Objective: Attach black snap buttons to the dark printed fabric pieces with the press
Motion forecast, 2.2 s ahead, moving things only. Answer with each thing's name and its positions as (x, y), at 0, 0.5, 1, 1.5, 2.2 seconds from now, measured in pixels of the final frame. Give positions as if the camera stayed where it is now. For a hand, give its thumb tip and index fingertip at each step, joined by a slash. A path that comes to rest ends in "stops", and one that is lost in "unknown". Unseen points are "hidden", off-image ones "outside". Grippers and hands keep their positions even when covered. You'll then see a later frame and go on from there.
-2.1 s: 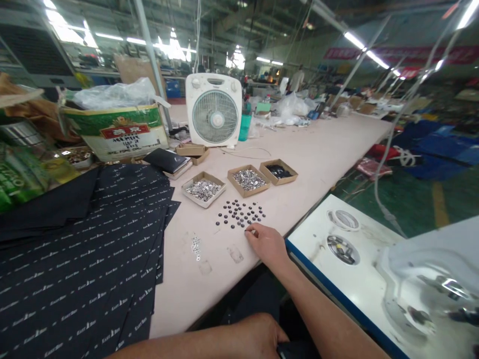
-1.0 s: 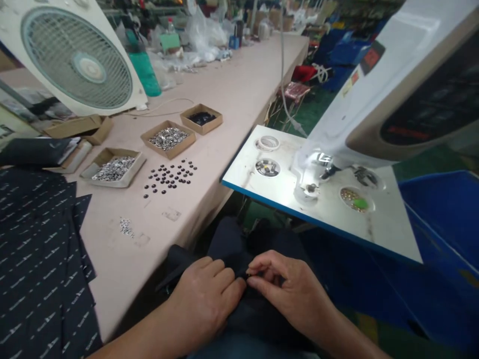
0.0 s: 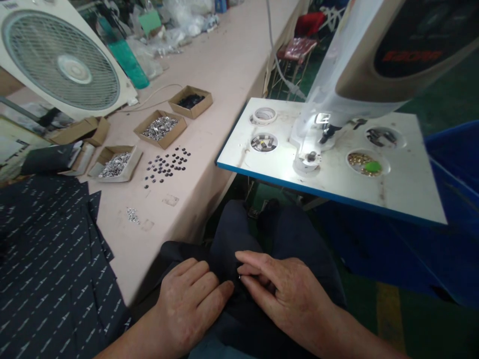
dark printed fabric piece: (236, 319) (233, 324) (232, 312) (231, 301) (231, 303)
black snap button: (239, 275) (233, 281) (232, 284) hidden hidden
left hand: (225, 295)/(233, 289) (221, 298)/(229, 292) (219, 291)/(229, 291) (231, 290)/(225, 289) (237, 294)/(232, 289)
right hand: (248, 279)/(233, 256) (243, 285)/(225, 261) (246, 321)/(228, 271) (246, 288)/(220, 267) (248, 280)/(228, 255)

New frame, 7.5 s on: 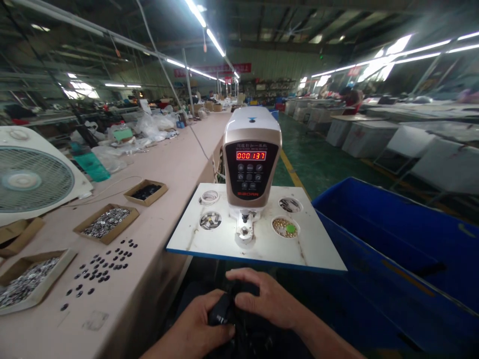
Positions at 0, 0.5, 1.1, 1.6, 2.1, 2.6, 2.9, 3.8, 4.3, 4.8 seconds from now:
dark printed fabric piece: (223, 317) (246, 312) (250, 263) (250, 260) (248, 258) (244, 258) (246, 263) (248, 268) (248, 260) (246, 262)
left hand: (239, 331)/(237, 319) (246, 293)/(234, 292) (244, 238)/(240, 240) (243, 233)/(242, 232) (244, 230)/(245, 228) (245, 230)/(244, 230) (244, 230)/(238, 229) (236, 229)/(242, 229) (239, 228)/(241, 229) (240, 230)/(241, 229)
right hand: (237, 292)/(229, 274) (248, 291)/(249, 289) (248, 235)/(247, 237) (247, 228)/(247, 228) (246, 226)/(246, 226) (247, 223)/(246, 223) (247, 224)/(245, 226) (252, 226)/(246, 226) stops

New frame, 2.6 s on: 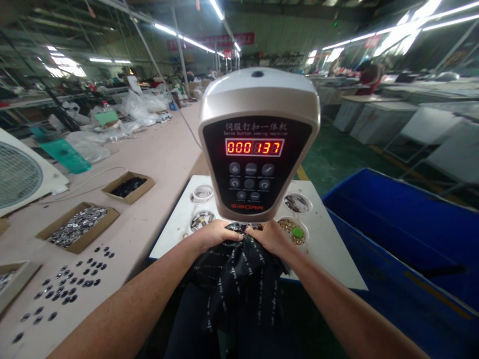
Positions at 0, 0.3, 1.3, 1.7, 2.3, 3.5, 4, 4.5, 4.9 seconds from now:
dark printed fabric piece: (241, 274) (243, 279) (245, 288) (245, 277) (243, 279) hidden hidden hidden hidden
left hand: (243, 239)/(241, 237) (241, 238)/(235, 235) (231, 236)/(240, 236) (235, 236)/(238, 236) (236, 238)/(237, 235) unknown
right hand: (245, 228)/(244, 228) (246, 228)/(243, 230) (251, 232)/(244, 232) (248, 239)/(243, 231) (249, 237)/(243, 232) unknown

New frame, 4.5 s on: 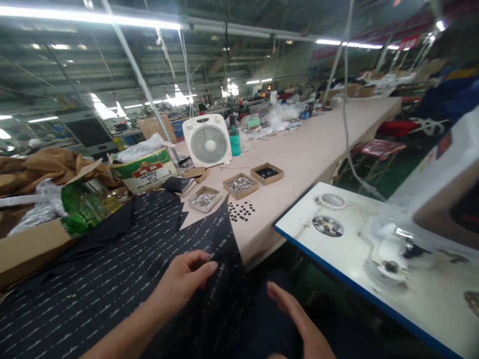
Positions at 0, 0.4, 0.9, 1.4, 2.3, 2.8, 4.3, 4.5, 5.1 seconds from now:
dark printed fabric piece: (183, 274) (273, 296) (297, 332) (309, 346) (296, 326) (302, 326) (304, 339) (298, 342) (278, 324)
left hand: (218, 261)/(212, 269) (288, 278)/(289, 240) (307, 308)/(338, 265) (283, 261)/(289, 264) (296, 263)/(310, 270) (312, 263)/(303, 263) (293, 290)/(285, 297) (293, 294)/(290, 305) (271, 304)/(278, 298)

